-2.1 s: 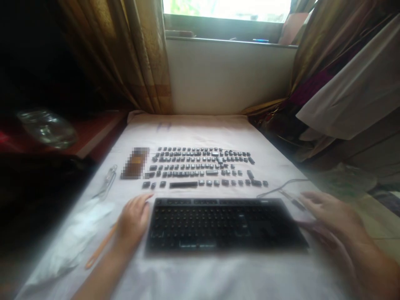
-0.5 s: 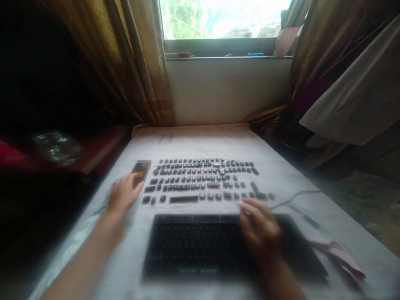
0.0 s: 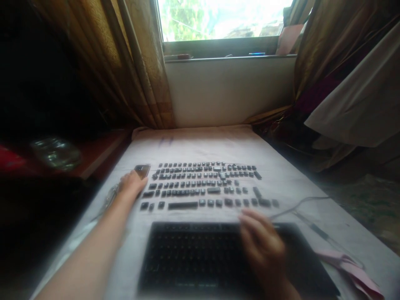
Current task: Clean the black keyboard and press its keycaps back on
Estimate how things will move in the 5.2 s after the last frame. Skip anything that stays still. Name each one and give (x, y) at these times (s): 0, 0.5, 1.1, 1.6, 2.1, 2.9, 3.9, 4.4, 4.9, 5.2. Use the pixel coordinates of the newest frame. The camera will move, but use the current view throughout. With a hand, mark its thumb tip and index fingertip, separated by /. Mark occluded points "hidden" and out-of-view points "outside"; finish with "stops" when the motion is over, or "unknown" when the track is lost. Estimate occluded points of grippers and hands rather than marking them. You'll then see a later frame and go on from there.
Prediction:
brown-backed smartphone: (138, 178) (134, 172) (126, 173) (127, 174) (126, 171) (139, 174) (140, 178) (139, 178) (137, 181) (137, 181)
left hand: (148, 178)/(138, 173) (133, 165)/(135, 165) (117, 166)/(134, 162) (115, 167)/(132, 164) (120, 161)/(133, 163) (145, 171)/(140, 167) (147, 178)/(138, 172) (147, 182)/(140, 173) (145, 214)/(150, 204) (146, 226)/(152, 214)
right hand: (246, 224)/(240, 219) (246, 225)/(239, 220) (244, 225)/(237, 219) (241, 226)/(236, 220) (241, 227)/(237, 220) (240, 225)/(236, 220) (242, 225)/(237, 220) (248, 223)/(243, 218) (295, 222)/(294, 215) (291, 226)/(294, 219)

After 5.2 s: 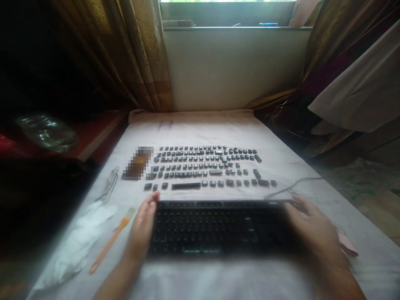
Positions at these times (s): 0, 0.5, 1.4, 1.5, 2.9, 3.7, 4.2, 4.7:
black keyboard: (229, 227) (218, 221) stops
slightly wide black keycap: (148, 187) (148, 187) (148, 187) (148, 187) (145, 189) (200, 203) (198, 213) (194, 216)
left hand: (151, 204)/(155, 195) (148, 195)/(153, 191) (128, 181)/(139, 191) unknown
right hand: (287, 202)/(290, 197) (278, 198)/(279, 193) (187, 157)/(185, 160) (180, 165)/(179, 168) (143, 189)/(147, 191) (200, 207)/(197, 198) (199, 218)/(198, 212) (197, 220)/(194, 215)

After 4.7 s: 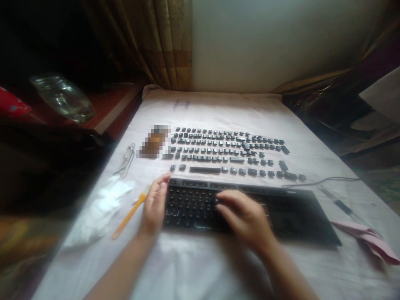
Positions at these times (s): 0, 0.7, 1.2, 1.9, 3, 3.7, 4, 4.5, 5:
slightly wide black keycap: (218, 200) (190, 208) (188, 214) (174, 219) (172, 218) (172, 216) (172, 217) (170, 220) (170, 220)
left hand: (164, 183)/(168, 177) (183, 210)/(184, 197) (180, 218)/(182, 210) (165, 221)/(169, 216) (165, 220)/(170, 215) (164, 217)/(170, 216) (164, 217)/(168, 218) (162, 216)/(167, 217) (160, 206)/(165, 207)
right hand: (221, 204)/(217, 199) (192, 212)/(192, 212) (195, 209)/(195, 213) (186, 221)/(179, 219) (178, 221)/(173, 220) (173, 217)/(170, 218) (173, 217)/(173, 224) (183, 203)/(179, 204) (183, 169)/(182, 171)

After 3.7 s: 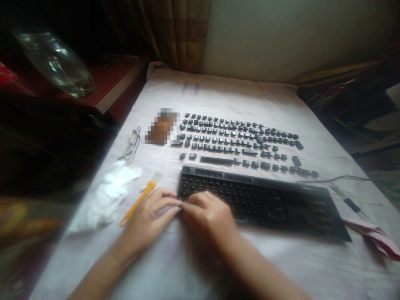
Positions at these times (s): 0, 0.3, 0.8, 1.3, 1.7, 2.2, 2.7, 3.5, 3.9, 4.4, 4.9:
small black keycap: (182, 156) (182, 156) (182, 156) (182, 156) (182, 157) (196, 184) (191, 208) (190, 210) (191, 207) stops
left hand: (175, 206)/(180, 206) (175, 206)/(179, 207) (172, 205)/(177, 206) (170, 195)/(175, 196) (170, 193)/(175, 193) (171, 194)/(175, 193) (180, 216)/(189, 211) (184, 220)/(191, 218) (184, 221)/(193, 214) (185, 219)/(192, 214) (185, 217)/(191, 210)
right hand: (185, 207)/(181, 208) (184, 207)/(184, 213) (196, 193)/(191, 194) (194, 158)/(192, 160) (182, 158)/(184, 156) (197, 185)/(195, 181) (196, 211)/(194, 209) (196, 211)/(193, 212) (197, 208)/(194, 214) (197, 207)/(194, 213) (194, 211)/(191, 210)

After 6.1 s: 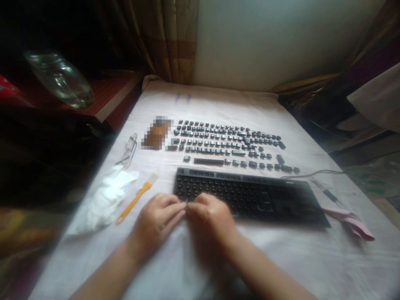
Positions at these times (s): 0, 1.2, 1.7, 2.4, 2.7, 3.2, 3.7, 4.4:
black keyboard: (246, 197) (242, 197) (238, 195) stops
left hand: (182, 211)/(186, 207) (175, 190)/(172, 177) (171, 169)/(171, 163) (171, 156)/(175, 154) stops
right hand: (191, 208)/(188, 211) (303, 192)/(302, 186) (298, 183)/(298, 174) (186, 160)/(188, 159) (185, 158)/(189, 161) (187, 161)/(189, 161) (186, 163)/(187, 159) (195, 164)/(189, 166)

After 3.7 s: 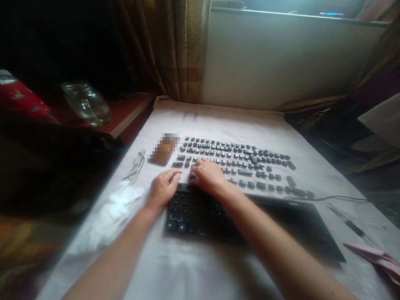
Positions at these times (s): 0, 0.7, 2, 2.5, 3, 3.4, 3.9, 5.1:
small black keycap: (191, 177) (199, 181) (215, 219) (195, 227) (192, 225) (192, 226) (194, 227) (193, 230)
left hand: (177, 175)/(181, 172) (178, 176)/(182, 173) (188, 229)/(191, 224) (189, 229)/(192, 224) (187, 229)/(191, 223) (186, 228)/(190, 227) (186, 229)/(190, 226) (177, 212)/(180, 212)
right hand: (191, 180)/(193, 176) (200, 184)/(194, 186) (220, 220)/(214, 221) (199, 230)/(195, 225) (197, 228)/(194, 226) (197, 227)/(194, 228) (203, 226)/(198, 224) (221, 182)/(219, 179)

